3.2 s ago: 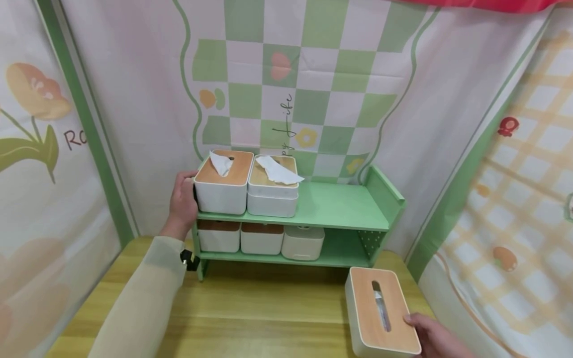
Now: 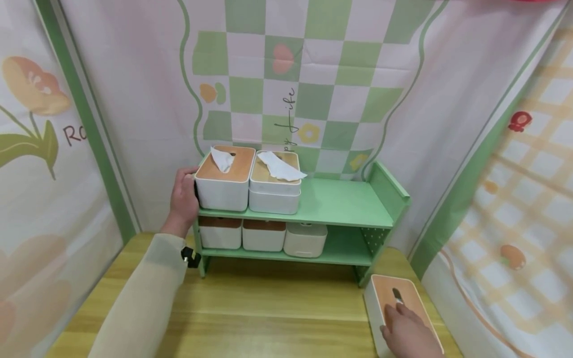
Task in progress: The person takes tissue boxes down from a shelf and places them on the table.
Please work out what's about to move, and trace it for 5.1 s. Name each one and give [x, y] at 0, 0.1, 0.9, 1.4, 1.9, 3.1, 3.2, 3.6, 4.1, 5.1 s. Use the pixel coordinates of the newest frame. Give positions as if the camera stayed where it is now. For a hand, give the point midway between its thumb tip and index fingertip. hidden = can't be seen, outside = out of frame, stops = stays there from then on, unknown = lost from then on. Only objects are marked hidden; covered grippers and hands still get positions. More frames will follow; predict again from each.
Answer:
white tissue box with orange wooden lid, no tissue sticking out: [401, 315] [401, 316] [418, 307] [424, 305] [427, 305] [434, 305] [434, 305] [435, 304] stops
right hand: [395, 318] [395, 318] [413, 308] [421, 304] [425, 302] [435, 301] stops

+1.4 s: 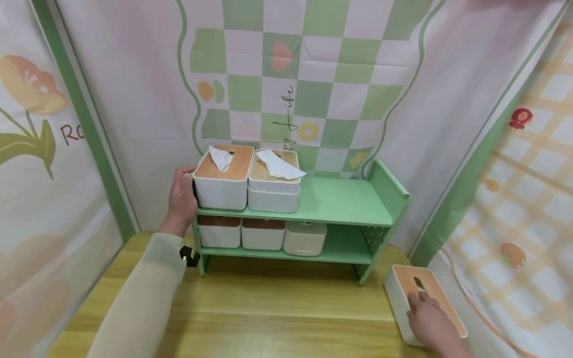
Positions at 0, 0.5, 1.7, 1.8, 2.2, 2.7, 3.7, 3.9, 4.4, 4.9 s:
white tissue box with orange wooden lid, no tissue sticking out: [424, 304] [427, 304] [434, 304] [434, 304] [435, 303] [440, 304] [439, 302] [439, 302] [434, 298] [434, 298]
right hand: [421, 302] [425, 301] [435, 299] [435, 300] [436, 299] [436, 299] [436, 299] [436, 298] [432, 287] [423, 225]

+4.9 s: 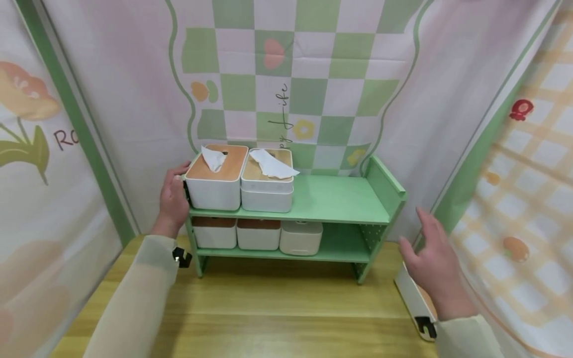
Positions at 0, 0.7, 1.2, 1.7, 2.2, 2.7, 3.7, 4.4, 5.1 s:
white tissue box with pale bamboo lid and draped tissue: [268, 179] [268, 179] [268, 179] [266, 180] [271, 182] [275, 187] [277, 194] stops
right hand: [421, 221] [325, 193] [287, 187] [274, 186] [282, 189] [287, 197] [285, 209] [317, 186] [322, 195]

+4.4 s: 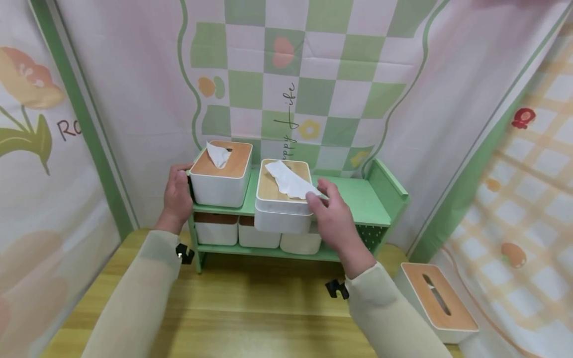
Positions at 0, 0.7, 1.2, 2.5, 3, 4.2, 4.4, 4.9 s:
white tissue box with pale bamboo lid and draped tissue: [284, 195] [285, 196] [285, 195] [290, 202] [291, 202] [300, 210] [303, 213] [306, 221]
right hand: [323, 186] [326, 195] [324, 194] [327, 204] [326, 203] [336, 209] [338, 212] [343, 223]

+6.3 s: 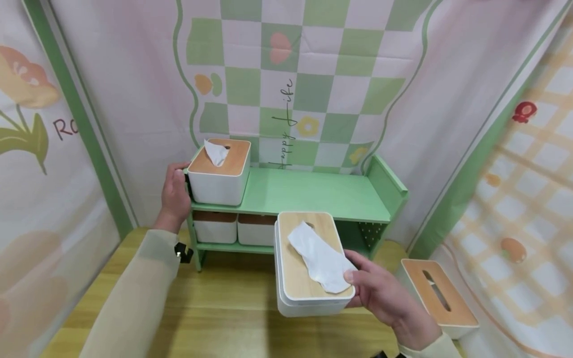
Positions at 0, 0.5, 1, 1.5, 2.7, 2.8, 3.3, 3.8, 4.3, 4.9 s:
white tissue box with pale bamboo lid and draped tissue: [313, 263] [314, 288] [316, 312] [313, 316] [316, 316] [317, 317] [317, 317] [324, 318] [343, 318] [368, 318]
right hand: [355, 263] [354, 287] [352, 312] [349, 320] [319, 330] [310, 337] [306, 338] [313, 341] [335, 339] [365, 336]

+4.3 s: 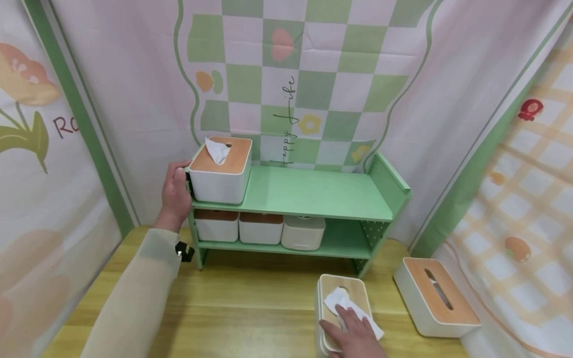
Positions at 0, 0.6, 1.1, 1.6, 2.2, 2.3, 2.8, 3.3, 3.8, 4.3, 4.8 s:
white tissue box with orange wooden lid, no tissue sticking out: [435, 296] [435, 296] [435, 296] [435, 296] [435, 296] [435, 296] [435, 296] [435, 296] [435, 296] [444, 292] [448, 296]
white tissue box with pale bamboo lid and draped tissue: [345, 317] [370, 317] [386, 317] [394, 315] [396, 312] [397, 311] [397, 306] [397, 303] stops
right hand: [337, 338] [366, 335] [383, 335] [391, 333] [393, 331] [393, 330] [394, 323] [394, 318] [398, 301] [425, 295] [427, 303]

